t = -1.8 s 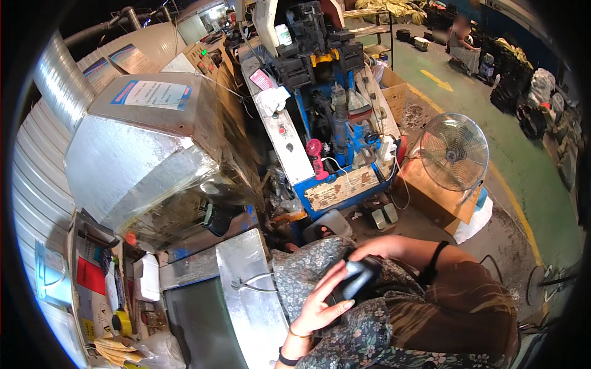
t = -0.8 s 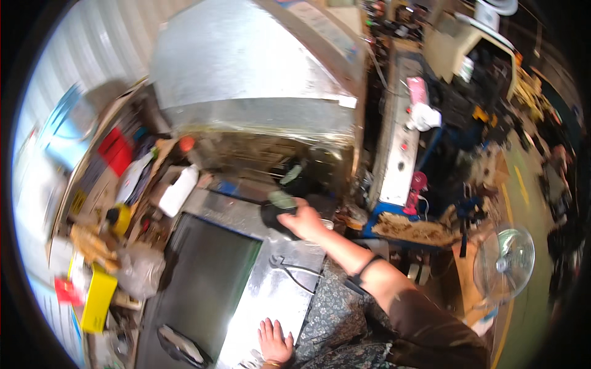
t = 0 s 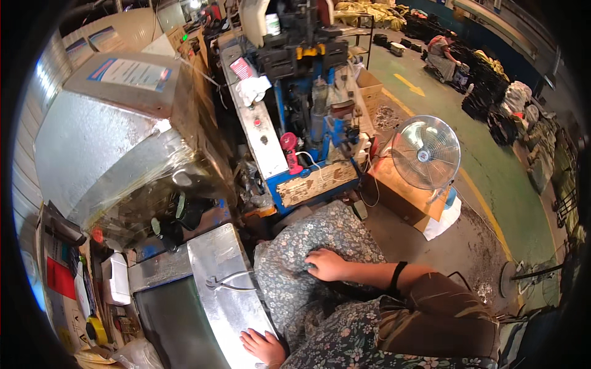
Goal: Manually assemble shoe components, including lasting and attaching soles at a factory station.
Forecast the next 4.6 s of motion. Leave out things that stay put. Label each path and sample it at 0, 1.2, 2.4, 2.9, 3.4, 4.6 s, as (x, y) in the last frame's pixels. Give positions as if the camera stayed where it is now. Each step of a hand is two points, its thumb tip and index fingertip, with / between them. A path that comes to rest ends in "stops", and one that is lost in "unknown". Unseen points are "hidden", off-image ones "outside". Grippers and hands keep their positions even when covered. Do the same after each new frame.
left hand: (266, 333)/(248, 331) (268, 322)/(252, 311) outside/(480, 345) outside outside/(473, 368) (472, 365)/(478, 344)
right hand: (307, 272)/(303, 264) (341, 279)/(335, 273) (511, 277)/(500, 288) unknown

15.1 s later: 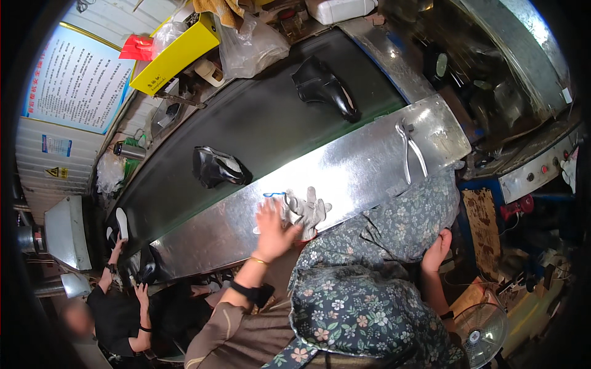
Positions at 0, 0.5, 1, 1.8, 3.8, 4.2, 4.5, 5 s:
white knit work glove: (305, 210) (316, 192) (472, 269) (503, 287) (500, 260) (456, 245) (459, 234) (472, 236)
left hand: (297, 226)/(280, 200) (307, 193)/(313, 190) (400, 231)/(414, 222) (433, 226)/(433, 225) (421, 269)/(418, 268) (409, 225)/(410, 218) (409, 221)/(408, 207) (430, 245)/(424, 251)
right hand: (438, 236)/(438, 233) (436, 236)/(437, 232) (442, 231)/(445, 216) (436, 228)/(440, 214) (403, 187)/(429, 156) (387, 181)/(385, 161) (389, 183)/(393, 155) (395, 202)/(404, 176)

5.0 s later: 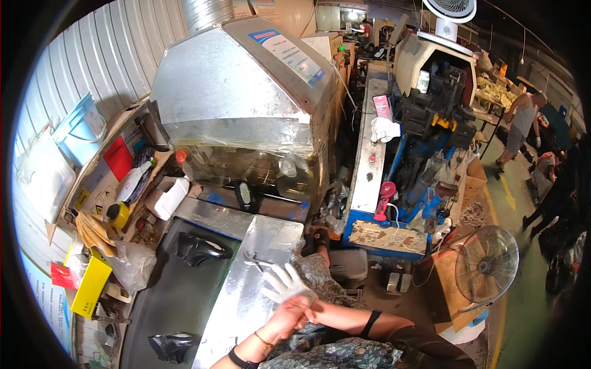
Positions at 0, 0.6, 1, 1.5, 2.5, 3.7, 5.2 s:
black leather shoe on a last: (201, 249) (201, 249) (201, 249) (201, 249) (197, 241) (300, 316) (289, 291)
white knit work glove: (288, 286) (290, 288) (278, 285) (279, 294) hidden hidden hidden
left hand: (311, 306)/(312, 312) (299, 307)/(293, 304) (318, 307)/(313, 304) (319, 310)/(319, 307) (216, 236)/(198, 252) (306, 301)/(280, 269) (307, 283)/(296, 262)
right hand: (275, 305)/(264, 287) (281, 304)/(270, 290) (268, 301)/(253, 283) (267, 300)/(254, 283) (270, 307)/(275, 304) (297, 294)/(284, 276) (314, 303)/(317, 278)

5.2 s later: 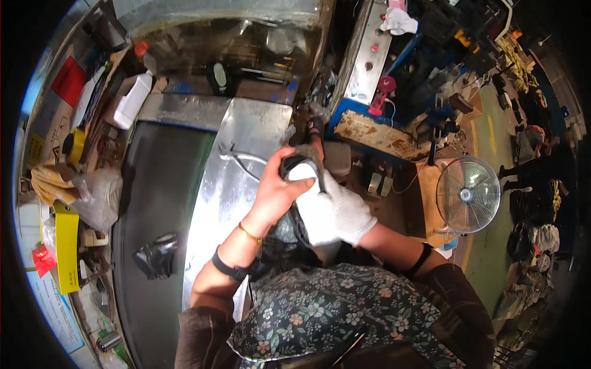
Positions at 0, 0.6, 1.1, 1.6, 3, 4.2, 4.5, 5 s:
black leather shoe on a last: (307, 203) (295, 220) (303, 216) (309, 209) (262, 97) (249, 79) stops
black leather shoe on a last: (157, 256) (157, 256) (157, 256) (157, 256) (157, 256) (323, 232) (324, 224) (310, 217)
left hand: (311, 185)/(294, 156) (277, 204)/(270, 193) (264, 166)/(282, 157) (304, 182)/(303, 161) (188, 245)/(176, 248) (319, 215)/(287, 161) (307, 206)/(288, 159) (318, 202)/(303, 166)
right hand: (317, 211)/(319, 178) (301, 227)/(317, 189) (316, 222)/(327, 187) (314, 173)/(301, 164) (276, 106)/(283, 90) (307, 204)/(300, 178) (318, 199)/(308, 177) (328, 213)/(321, 186)

